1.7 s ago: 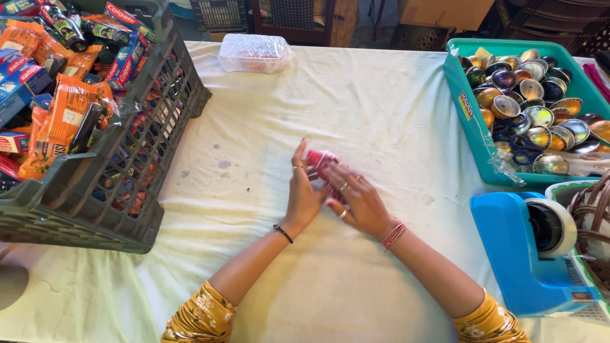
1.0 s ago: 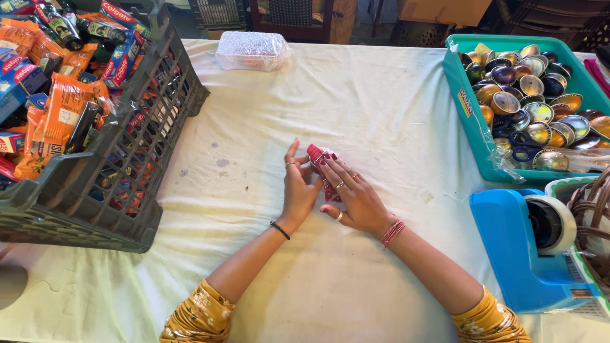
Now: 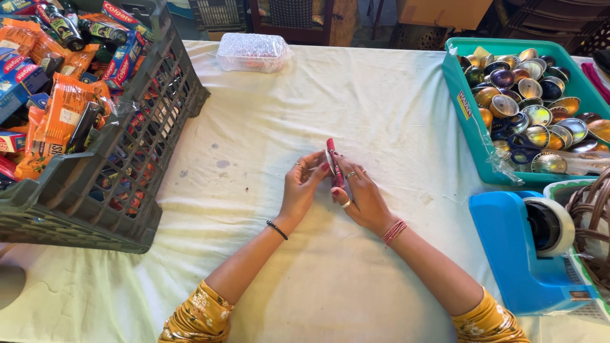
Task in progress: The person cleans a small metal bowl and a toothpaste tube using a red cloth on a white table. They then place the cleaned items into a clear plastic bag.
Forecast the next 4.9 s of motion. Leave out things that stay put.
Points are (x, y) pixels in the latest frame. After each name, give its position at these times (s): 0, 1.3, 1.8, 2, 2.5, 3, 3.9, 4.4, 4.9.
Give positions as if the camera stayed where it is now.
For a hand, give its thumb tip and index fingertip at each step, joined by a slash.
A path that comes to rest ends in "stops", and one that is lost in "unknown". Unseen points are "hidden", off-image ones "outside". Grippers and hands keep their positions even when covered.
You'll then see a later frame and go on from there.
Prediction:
red patterned cloth: (335, 165) (321, 178) (324, 177) (328, 172) (322, 175) (335, 178) (335, 179) (337, 177) (339, 172)
small metal bowl: (328, 164) hidden hidden (317, 168) (322, 169) (327, 171) (323, 182) (326, 177) (330, 170)
left hand: (323, 166)/(323, 152) (302, 158)/(325, 165) (313, 164)/(324, 167) (302, 158)/(320, 170) (308, 159)/(320, 152) (332, 171)/(334, 154) (327, 183)/(333, 160) (327, 179)/(332, 156) (331, 173)/(311, 141)
right hand: (331, 192)/(338, 154) (319, 221)/(319, 172) (318, 220)/(319, 173) (322, 205)/(329, 160) (319, 215)/(321, 170) (342, 178)/(337, 160) (337, 179)/(334, 170) (341, 178)/(337, 167) (347, 169)/(344, 158)

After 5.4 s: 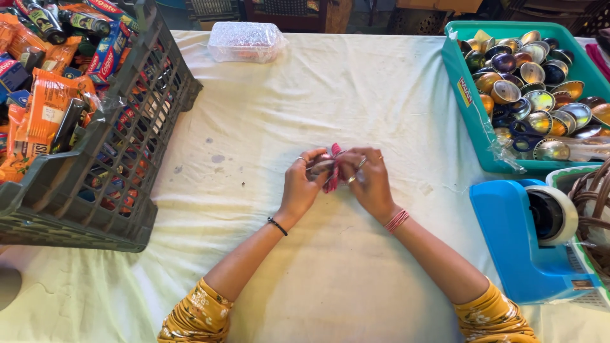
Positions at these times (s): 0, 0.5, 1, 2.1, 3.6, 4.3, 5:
right hand: (345, 164)/(341, 156) (339, 173)/(332, 162) (341, 171)/(335, 161) (336, 176)/(330, 166) (335, 179)/(332, 157) (338, 181)/(337, 161) (341, 178)/(337, 150)

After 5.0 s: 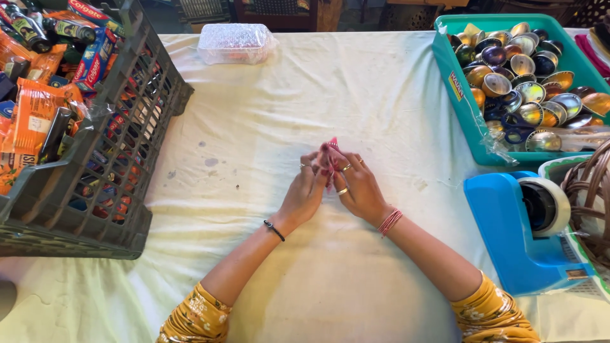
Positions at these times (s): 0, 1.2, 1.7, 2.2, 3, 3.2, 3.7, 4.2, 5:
red patterned cloth: (332, 162) (322, 164) (333, 158) (343, 161) (337, 166) (346, 160) (340, 162) stops
small metal bowl: hidden hidden (326, 166) (331, 168) (331, 167) (342, 175) (337, 173) (328, 172) (328, 171)
left hand: (325, 168)/(320, 154) (318, 171)/(315, 152) (332, 176)/(324, 149) (337, 183)/(326, 151) (339, 178)/(327, 149) (348, 193)/(341, 159) (344, 188)/(331, 157) (339, 178)/(325, 155) (341, 183)/(328, 160)
right hand: (335, 177)/(330, 149) (330, 179)/(326, 147) (337, 167)/(329, 140) (349, 161)/(338, 153) (352, 161)/(335, 158) (350, 159)/(336, 162) (347, 164)/(337, 152) (348, 163)/(334, 159) (341, 167)/(332, 166)

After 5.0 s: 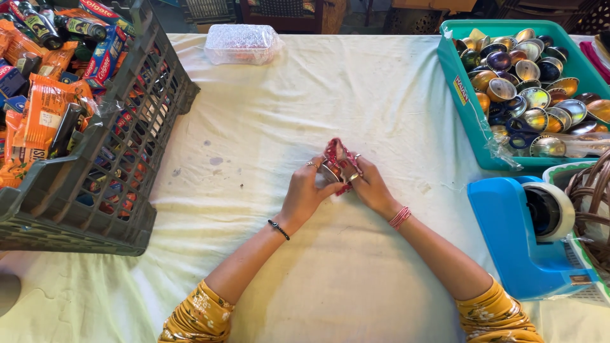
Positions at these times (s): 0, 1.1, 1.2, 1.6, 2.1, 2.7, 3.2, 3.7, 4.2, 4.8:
red patterned cloth: (339, 162) (325, 165) (327, 165) (326, 169) (321, 169) (325, 165) (328, 163) (325, 163) (332, 166) (338, 163)
small metal bowl: (331, 171) (316, 170) (319, 164) (320, 161) (312, 169) (317, 167) (318, 159) (318, 168) (287, 148) (282, 145)
left hand: (344, 185)/(330, 161) (328, 181)/(325, 156) (330, 179)/(325, 155) (330, 175)/(325, 154) (325, 178)/(319, 155) (329, 181)/(325, 161) (329, 172)/(320, 153) (328, 182)/(324, 160) (302, 158)/(279, 138) (185, 115)/(147, 86)
right hand: (343, 168)/(334, 167) (336, 185)/(319, 156) (336, 181)/(323, 153) (337, 172)/(331, 147) (336, 190)/(319, 162) (331, 180)/(327, 151) (335, 179)/(333, 152) (336, 183)/(324, 155) (339, 169)/(338, 168) (350, 160)/(348, 165)

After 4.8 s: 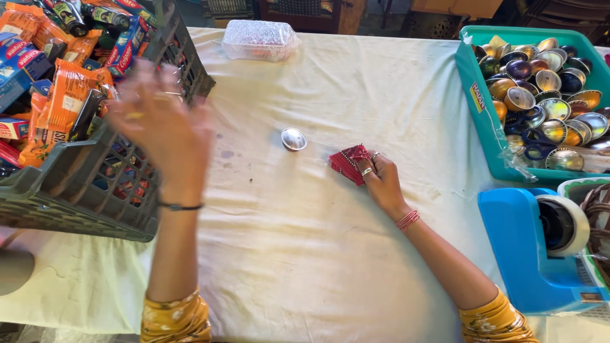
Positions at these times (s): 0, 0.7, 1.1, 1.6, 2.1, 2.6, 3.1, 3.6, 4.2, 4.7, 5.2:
red patterned cloth: (350, 163) (348, 163) (352, 161) (349, 165) (349, 167) (363, 160) (335, 172) (334, 170) (364, 151) (366, 151) (339, 162)
blue and red Colgate toothpaste box: (127, 46) (127, 46) (127, 46) (142, 29) (242, 149) (312, 149) (346, 163) (354, 167) (345, 169) (346, 168) (353, 161)
small dark green bottle: (87, 114) hidden hidden hidden (220, 160) (255, 198) stops
left hand: (203, 106)/(169, 76) (110, 105)/(106, 88) (88, 53)/(79, 28) (127, 45)/(124, 44) (234, 162)/(231, 157) (312, 149)/(315, 143) (336, 176)/(338, 171) (337, 187)/(325, 143) (338, 182)/(310, 139) (339, 183)/(317, 139) (339, 183)/(338, 151)
right hand: (362, 160)/(359, 165) (361, 161)/(358, 166) (362, 160)/(357, 162) (358, 164)/(357, 167) (359, 166)/(355, 165) (381, 153)/(369, 155) (348, 183)/(338, 161) (340, 193)/(334, 166) (363, 180)/(354, 156) (375, 177)/(362, 155) (361, 185)/(344, 166)

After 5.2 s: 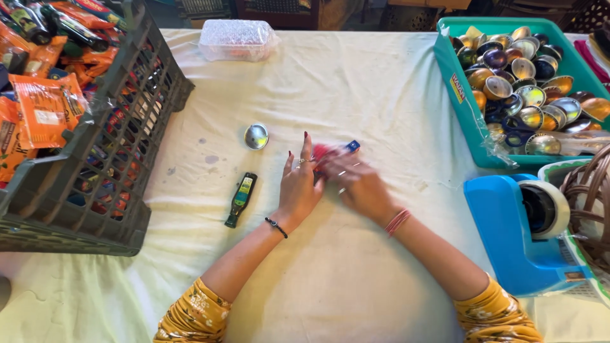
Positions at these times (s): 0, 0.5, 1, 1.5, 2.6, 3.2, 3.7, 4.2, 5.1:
red patterned cloth: (324, 157) (323, 161) (336, 145) (346, 141) (331, 152) (326, 166) (320, 162) (335, 148) (325, 158)
blue and red Colgate toothpaste box: (337, 155) (338, 157) (327, 164) (333, 161) (337, 157) (341, 154) (344, 157) (331, 166) (343, 155)
left hand: (325, 178)/(323, 146) (319, 180)/(308, 136) (324, 172)/(301, 135) (327, 179)/(317, 142) (324, 179)/(317, 141) (323, 180)/(316, 141) (319, 178)/(317, 140) (324, 169)/(321, 163) (323, 180)/(317, 163)
right hand: (347, 179)/(329, 161) (335, 191)/(318, 170) (351, 179)/(335, 152) (355, 166)/(342, 145) (345, 176)/(337, 158) (334, 192)/(318, 172) (336, 190)/(321, 171) (349, 177)/(334, 153) (335, 185)/(327, 168)

